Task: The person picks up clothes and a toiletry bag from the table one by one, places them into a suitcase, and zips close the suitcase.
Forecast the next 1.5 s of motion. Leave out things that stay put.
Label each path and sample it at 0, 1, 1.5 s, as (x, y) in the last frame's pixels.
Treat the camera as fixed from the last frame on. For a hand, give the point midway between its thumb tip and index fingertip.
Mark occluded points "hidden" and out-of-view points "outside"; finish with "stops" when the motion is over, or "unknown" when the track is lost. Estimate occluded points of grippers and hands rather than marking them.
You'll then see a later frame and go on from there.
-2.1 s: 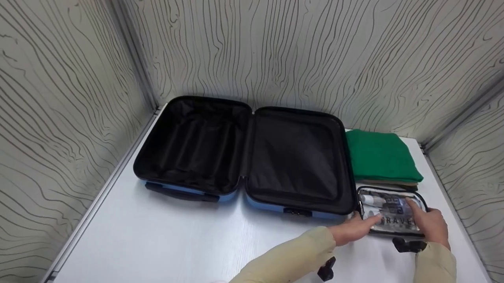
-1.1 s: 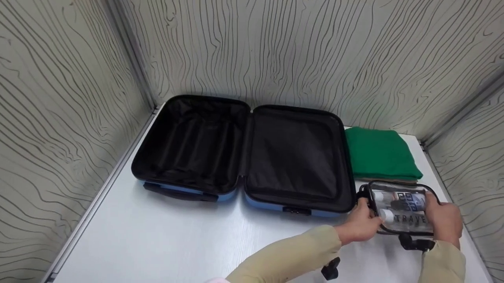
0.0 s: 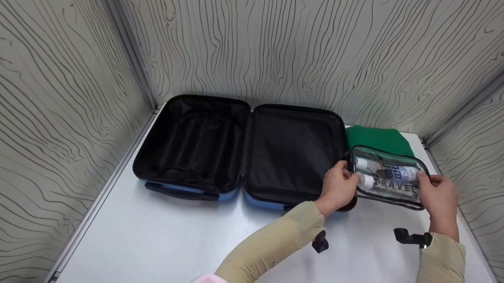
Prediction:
clear travel toiletry bag: (387, 178) (363, 157) (358, 149)
left hand: (361, 175) (333, 153) (325, 146)
right hand: (431, 181) (406, 160) (403, 155)

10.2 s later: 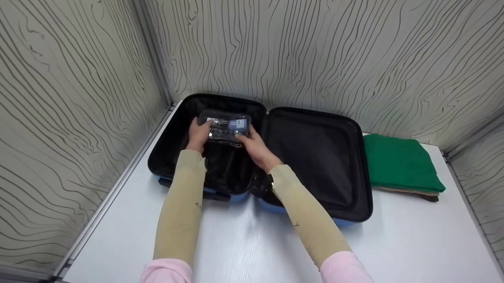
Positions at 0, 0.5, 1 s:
left hand: (209, 126) (216, 118) (231, 112)
right hand: (249, 135) (253, 132) (268, 123)

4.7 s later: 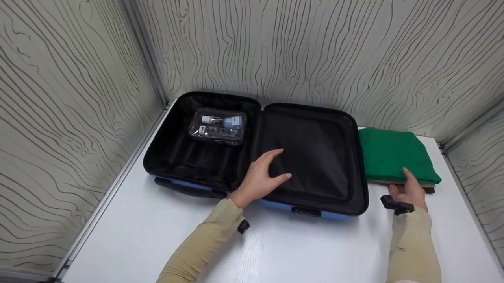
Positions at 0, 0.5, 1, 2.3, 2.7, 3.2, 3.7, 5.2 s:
folded green garment: (398, 156) (398, 155) (399, 161) (409, 191) stops
folded tan and brown clothing: (397, 184) (403, 183) (405, 191) (408, 225) (407, 225) (411, 241) stops
right hand: (412, 182) (406, 179) (407, 186) (422, 219) (428, 224) (450, 228) (458, 224) (470, 214)

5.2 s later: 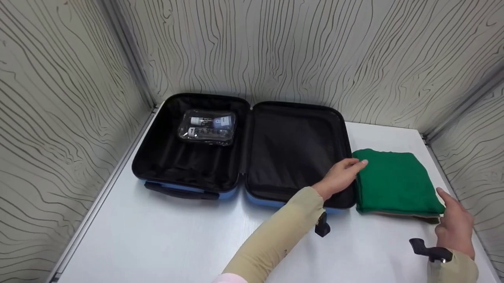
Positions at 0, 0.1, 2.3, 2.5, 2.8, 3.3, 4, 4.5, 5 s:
folded green garment: (397, 182) (397, 182) hidden (400, 199) (401, 199) (409, 191) (409, 165) (397, 167) (381, 165)

